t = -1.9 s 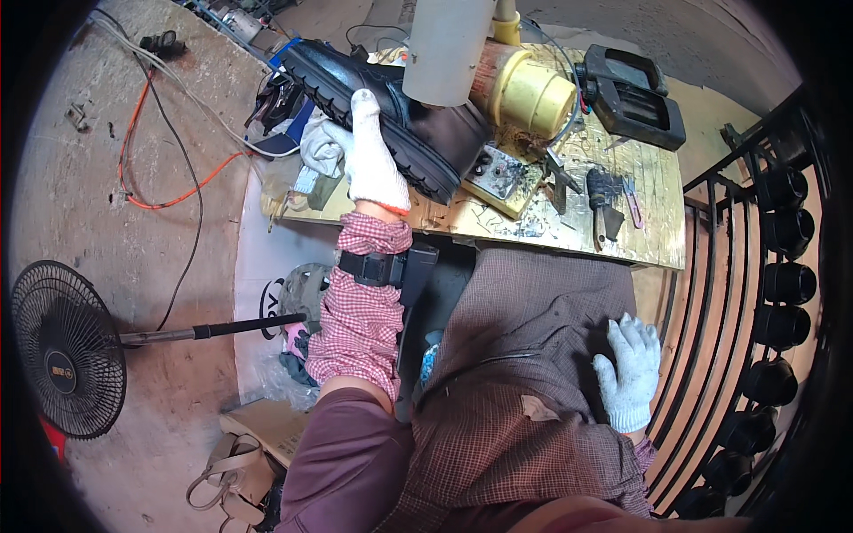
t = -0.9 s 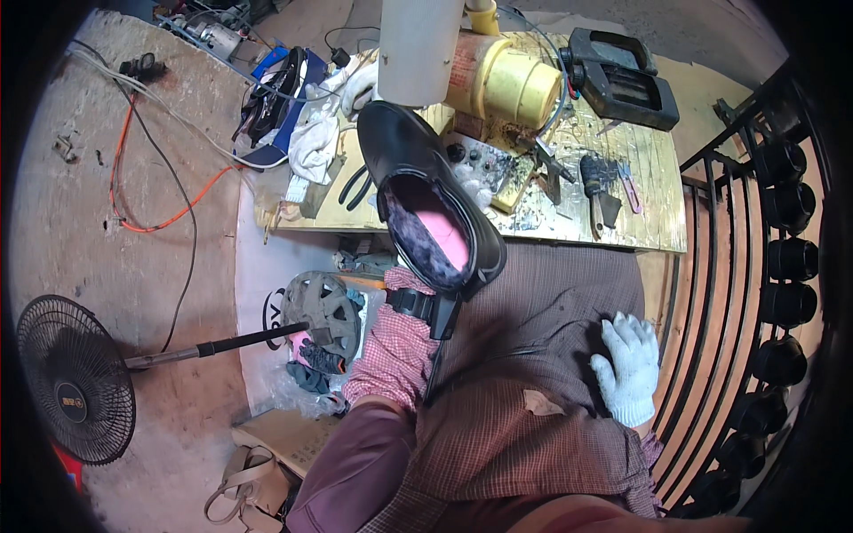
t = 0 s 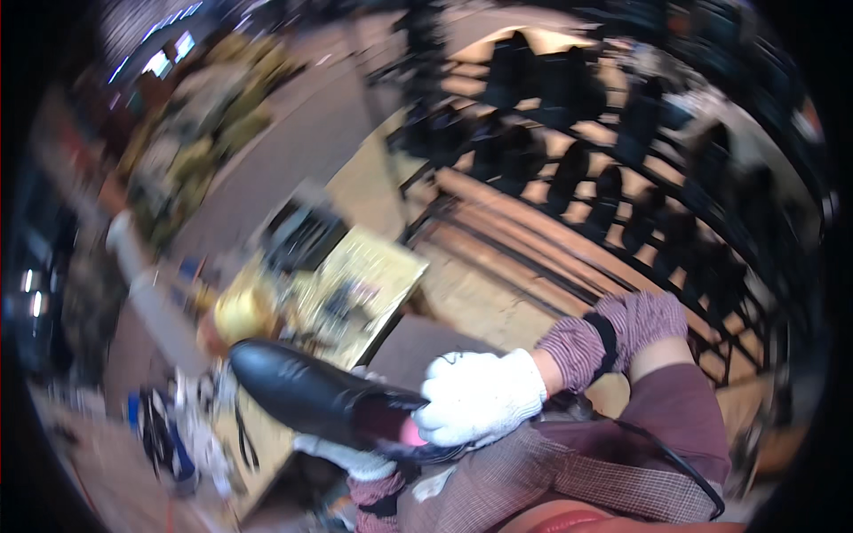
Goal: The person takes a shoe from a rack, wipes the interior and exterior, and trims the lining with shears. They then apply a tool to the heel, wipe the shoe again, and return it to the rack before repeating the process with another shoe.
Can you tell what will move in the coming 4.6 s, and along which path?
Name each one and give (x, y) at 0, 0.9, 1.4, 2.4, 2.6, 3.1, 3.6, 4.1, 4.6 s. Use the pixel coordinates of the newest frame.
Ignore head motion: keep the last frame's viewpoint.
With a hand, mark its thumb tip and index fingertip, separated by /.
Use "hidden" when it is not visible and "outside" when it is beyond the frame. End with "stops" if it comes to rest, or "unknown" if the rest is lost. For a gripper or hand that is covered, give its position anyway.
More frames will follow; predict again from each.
black leather fur-lined shoe: (340, 400) (727, 292) (342, 422) (288, 426) (300, 437) (277, 420) (263, 426) (296, 457) (355, 282)
left hand: (292, 449)/(341, 369) (490, 340)/(495, 287) (315, 431)/(338, 393) (261, 439)/(274, 403) (298, 448)/(313, 412) (252, 438)/(263, 407) (239, 445)/(249, 415) (254, 474)/(260, 440) (231, 379)/(286, 286)
right hand: (464, 440)/(428, 431) (714, 381)/(753, 319) (458, 423)/(421, 439) (370, 373)/(327, 366) (309, 407)/(270, 416) (502, 357)/(490, 343) (431, 358)/(407, 341) (400, 417)/(359, 403) (549, 322)/(509, 270)

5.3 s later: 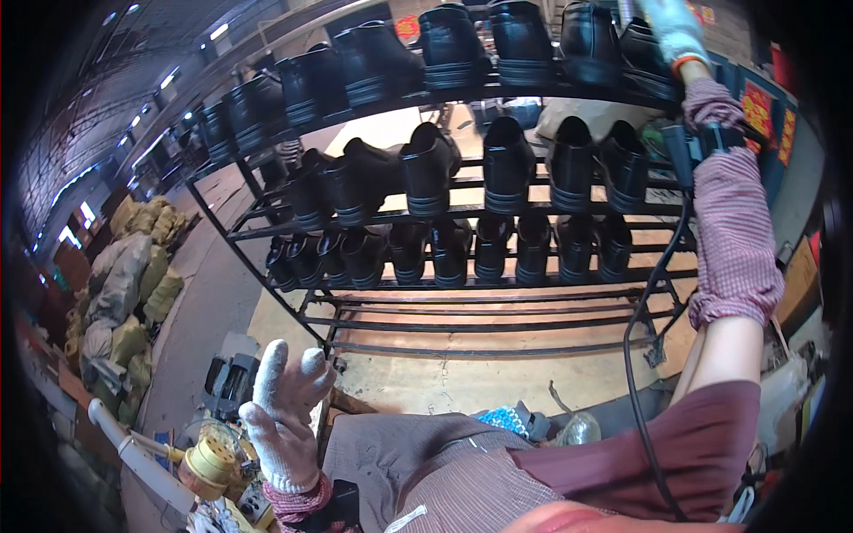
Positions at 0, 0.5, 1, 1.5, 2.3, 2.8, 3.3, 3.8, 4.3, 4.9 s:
black leather fur-lined shoe: (649, 56) (573, 51) hidden hidden hidden hidden hidden hidden hidden hidden
black leather fur-lined shoe: hidden (685, 114) (279, 504) (258, 530) outside outside (204, 530) outside outside outside
left hand: (233, 410)/(272, 341) (246, 454)/(279, 411) (282, 532)/(290, 475) outside outside/(244, 522) outside (178, 529)/outside outside outside outside
right hand: outside (621, 112)/(638, 104) (358, 523)/(309, 506) (354, 454)/(339, 434) (366, 450)/(349, 435) (377, 448)/(355, 437) (378, 445)/(359, 435) (266, 504)/(233, 517) (375, 437)/(334, 438) (360, 464)/(326, 454)

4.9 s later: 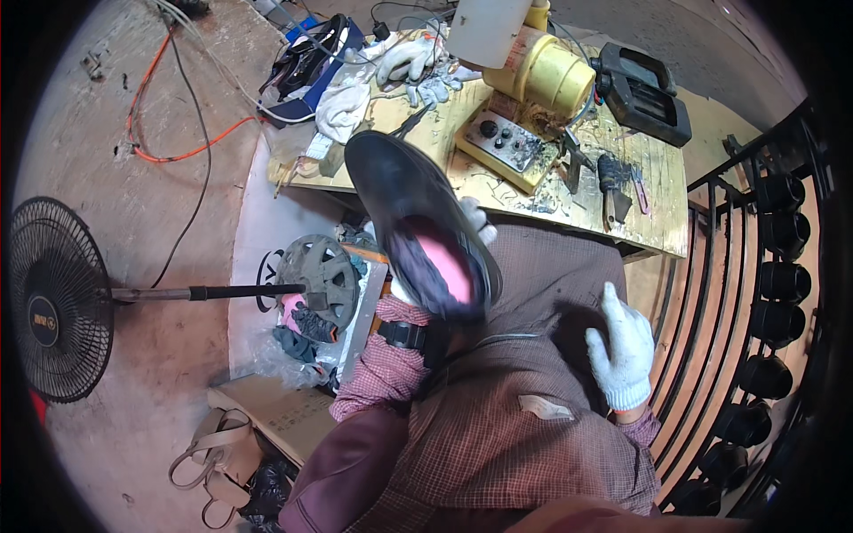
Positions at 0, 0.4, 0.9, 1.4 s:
black leather fur-lined shoe: (420, 224) (450, 264) (497, 268) (460, 228)
left hand: (415, 213)/(450, 195) (453, 252)/(505, 255) (509, 272)/(545, 291) (478, 210)/(521, 223)
right hand: (595, 330)/(613, 286) (581, 368)/(601, 324) (620, 143)/(652, 114) (609, 206)/(624, 177)

